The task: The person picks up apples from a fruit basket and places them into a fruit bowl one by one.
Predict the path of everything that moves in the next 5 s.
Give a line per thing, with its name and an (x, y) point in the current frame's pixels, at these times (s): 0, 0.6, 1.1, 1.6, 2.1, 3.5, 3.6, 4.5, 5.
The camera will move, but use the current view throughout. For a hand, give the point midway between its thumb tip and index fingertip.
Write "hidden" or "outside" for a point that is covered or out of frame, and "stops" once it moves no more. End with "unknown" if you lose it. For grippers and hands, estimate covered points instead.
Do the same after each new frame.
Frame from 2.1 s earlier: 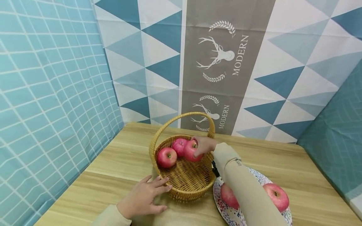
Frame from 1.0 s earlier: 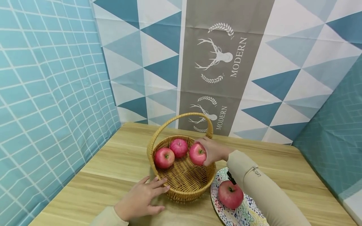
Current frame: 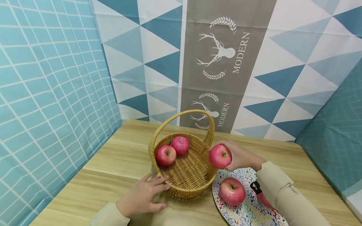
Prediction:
red apple: (220, 156) (237, 160) (243, 164) (241, 164) (236, 166) stops
right hand: (216, 160) (234, 165) (240, 168) (239, 167) (235, 167) (225, 157) (223, 155) (207, 154) (185, 148)

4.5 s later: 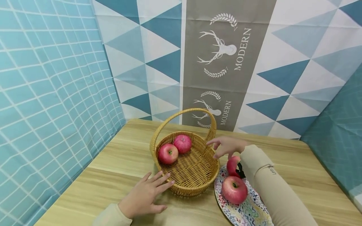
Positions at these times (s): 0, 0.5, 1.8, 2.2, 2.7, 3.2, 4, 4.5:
red apple: (168, 154) (168, 154) (166, 154) (166, 156) (173, 151) (180, 156) (206, 154) (230, 156)
right hand: (208, 152) (186, 146) (162, 155) (164, 156) (170, 152) (176, 157) (204, 155) (228, 160)

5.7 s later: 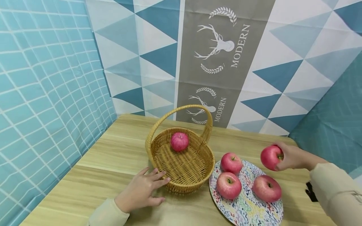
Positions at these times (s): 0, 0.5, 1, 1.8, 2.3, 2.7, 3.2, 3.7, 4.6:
red apple: (271, 158) (255, 162) (253, 165) (252, 167) (252, 167) (254, 167) (257, 166) stops
right hand: (270, 161) (253, 165) (252, 169) (250, 171) (249, 169) (248, 168) (237, 150) (234, 148) (212, 145)

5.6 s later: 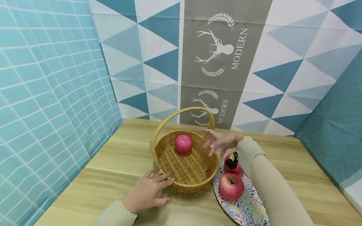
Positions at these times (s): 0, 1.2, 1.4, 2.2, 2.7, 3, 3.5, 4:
pinkish-red apple: (183, 144) (184, 144) (183, 144) (186, 139) (191, 149) (196, 150) (222, 156) hidden
right hand: (201, 140) (180, 141) (177, 143) (183, 140) (189, 152) (194, 153) (220, 160) unknown

